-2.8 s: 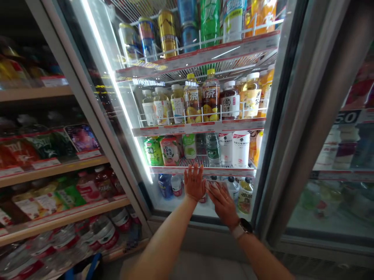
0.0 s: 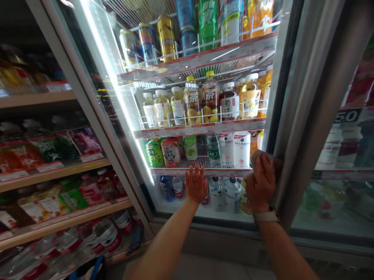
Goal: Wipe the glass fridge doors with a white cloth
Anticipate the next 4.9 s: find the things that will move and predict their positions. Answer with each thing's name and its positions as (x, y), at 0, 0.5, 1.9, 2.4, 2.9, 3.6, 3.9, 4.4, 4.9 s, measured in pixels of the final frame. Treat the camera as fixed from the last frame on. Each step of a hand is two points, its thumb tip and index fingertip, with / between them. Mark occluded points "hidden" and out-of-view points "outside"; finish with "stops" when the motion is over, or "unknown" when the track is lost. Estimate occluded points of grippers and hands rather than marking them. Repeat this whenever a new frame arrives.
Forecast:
white cloth: (263, 162) (219, 192) (240, 181) (227, 176) (222, 191) (227, 180) (222, 195) (249, 171) (218, 196)
right hand: (256, 173)/(258, 159) (221, 200)/(208, 193) (240, 190)/(229, 182) (225, 185)/(217, 176) (226, 198)/(214, 193) (227, 188)/(216, 179) (228, 204)/(214, 200) (241, 182)/(241, 171) (221, 204)/(209, 200)

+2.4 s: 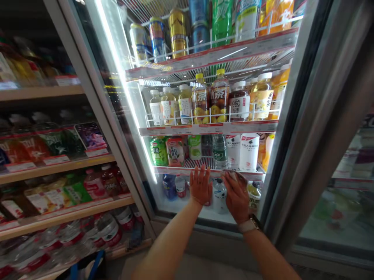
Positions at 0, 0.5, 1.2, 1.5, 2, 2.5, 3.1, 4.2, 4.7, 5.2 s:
white cloth: (234, 179) (227, 194) (234, 182) (227, 198) (258, 174) (223, 198) (257, 167) (263, 169) (224, 195) (268, 168)
right hand: (231, 187)/(224, 178) (231, 201)/(219, 195) (233, 191)/(222, 181) (232, 207)/(219, 202) (249, 186)/(249, 174) (225, 206)/(213, 201) (249, 178)/(248, 165) (253, 180)/(256, 167) (229, 203)/(215, 197) (256, 180)/(260, 167)

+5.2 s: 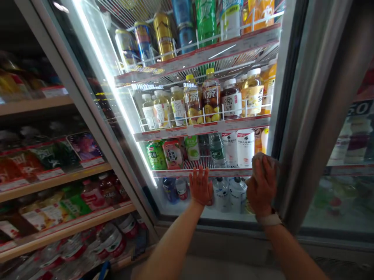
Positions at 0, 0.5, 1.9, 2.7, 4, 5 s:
white cloth: (265, 163) (224, 191) (238, 185) (224, 191) (226, 196) (224, 198)
right hand: (255, 176)/(256, 163) (226, 199)/(213, 194) (239, 193)/(227, 187) (225, 200)/(213, 194) (226, 204)/(214, 200) (227, 206)/(214, 200)

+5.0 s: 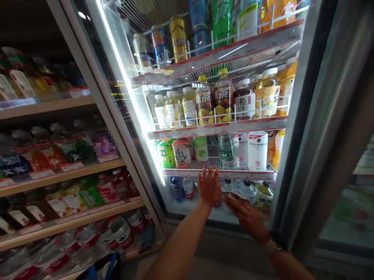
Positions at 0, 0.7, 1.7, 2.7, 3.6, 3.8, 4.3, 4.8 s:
white cloth: (233, 200) (252, 174) (274, 174) (268, 173) (279, 167) (243, 174) (216, 191) (217, 164)
left hand: (218, 183)/(216, 171) (218, 182)/(216, 171) (218, 182)/(216, 170) (218, 182)/(216, 171) (219, 182)/(217, 171) (218, 185)/(218, 173) (192, 174)/(185, 163) (195, 177)/(187, 164)
right hand: (236, 208)/(223, 201) (247, 184)/(240, 174) (262, 184)/(262, 173) (260, 183)/(257, 171) (268, 180)/(269, 165) (242, 186)/(234, 174) (219, 199)/(206, 194) (216, 175)/(205, 164)

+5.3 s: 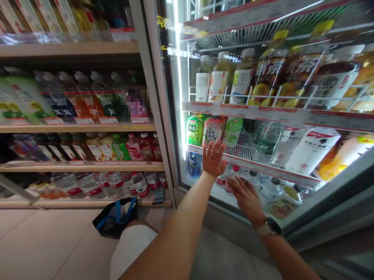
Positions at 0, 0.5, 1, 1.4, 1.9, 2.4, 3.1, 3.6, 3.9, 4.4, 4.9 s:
white cloth: (238, 184) (256, 125) (231, 165) (232, 116) (201, 157) (204, 108) (202, 132) (212, 152) (211, 157) (215, 126) (216, 140)
left hand: (225, 159)/(224, 144) (224, 158)/(222, 144) (206, 159)/(213, 147) (193, 146)/(189, 132) (191, 146)/(188, 133) (191, 144)/(185, 131) (188, 140)/(181, 129) (197, 140)/(190, 127) unknown
right hand: (242, 192)/(226, 181) (249, 139)/(236, 124) (236, 174)/(220, 167) (233, 132)/(214, 118) (205, 166)/(193, 159) (207, 124)/(188, 110) (205, 143)/(190, 137) (214, 161)/(202, 155) (214, 164)/(202, 160) (218, 140)/(203, 124) (219, 158)/(205, 138)

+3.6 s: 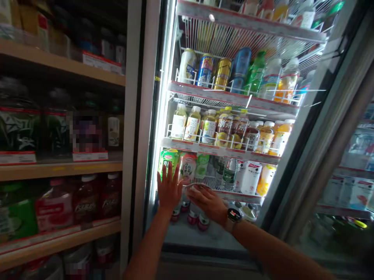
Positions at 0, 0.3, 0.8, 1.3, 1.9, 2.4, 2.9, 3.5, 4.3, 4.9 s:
white cloth: (196, 191) (196, 197) (203, 165) (203, 179) (187, 179) (175, 170) (178, 184) (166, 161) (196, 163) (171, 182)
right hand: (199, 201)/(186, 197) (199, 205)/(188, 203) (205, 178)/(195, 164) (208, 197)/(195, 178) (236, 206)/(231, 186) (236, 210)/(241, 199) (236, 212)/(239, 200) (235, 214)/(238, 201) stops

